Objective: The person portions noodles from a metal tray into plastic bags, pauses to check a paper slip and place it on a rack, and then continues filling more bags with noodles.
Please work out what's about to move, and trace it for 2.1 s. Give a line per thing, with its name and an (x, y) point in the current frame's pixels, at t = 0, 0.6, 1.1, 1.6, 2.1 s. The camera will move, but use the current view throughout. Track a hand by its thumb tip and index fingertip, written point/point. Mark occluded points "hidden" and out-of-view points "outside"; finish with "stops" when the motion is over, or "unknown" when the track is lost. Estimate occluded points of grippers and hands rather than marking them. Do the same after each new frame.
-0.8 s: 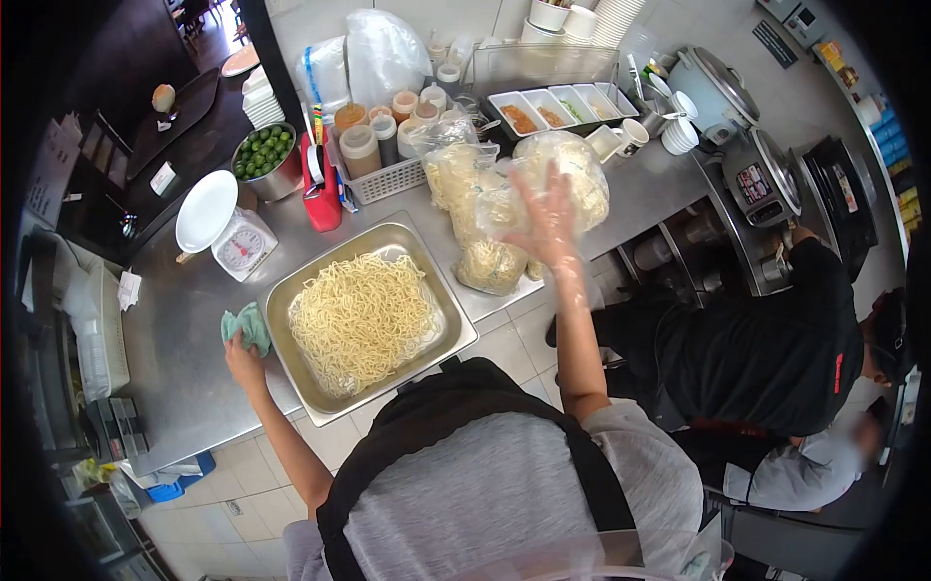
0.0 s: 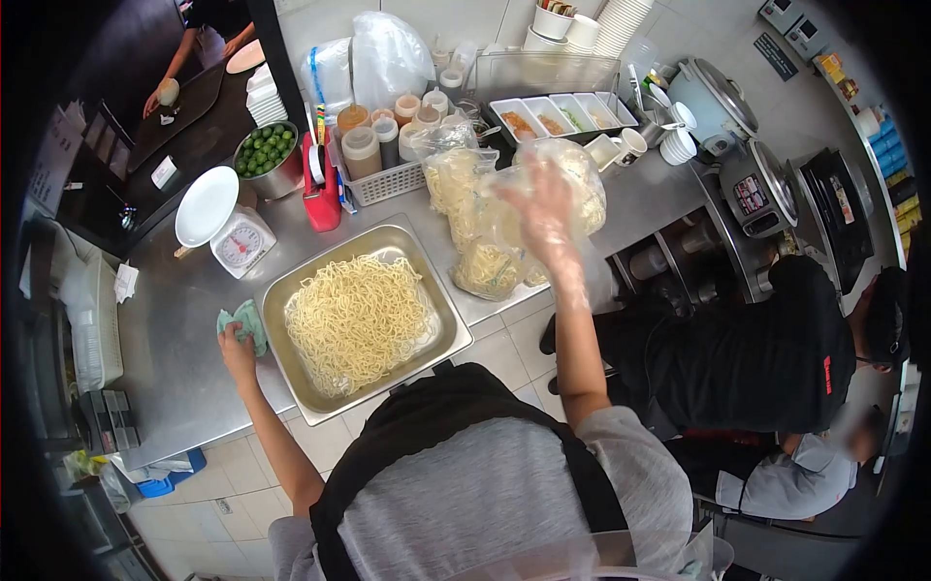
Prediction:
left hand: (247, 337)/(236, 326) (247, 338)/(237, 326) (245, 338)/(237, 334) (246, 213)/(238, 189) (314, 55)/(327, 30)
right hand: (531, 209)/(514, 190) (565, 194)/(576, 183) (518, 239)/(519, 213) (570, 214)/(603, 177) (627, 245)/(655, 223)

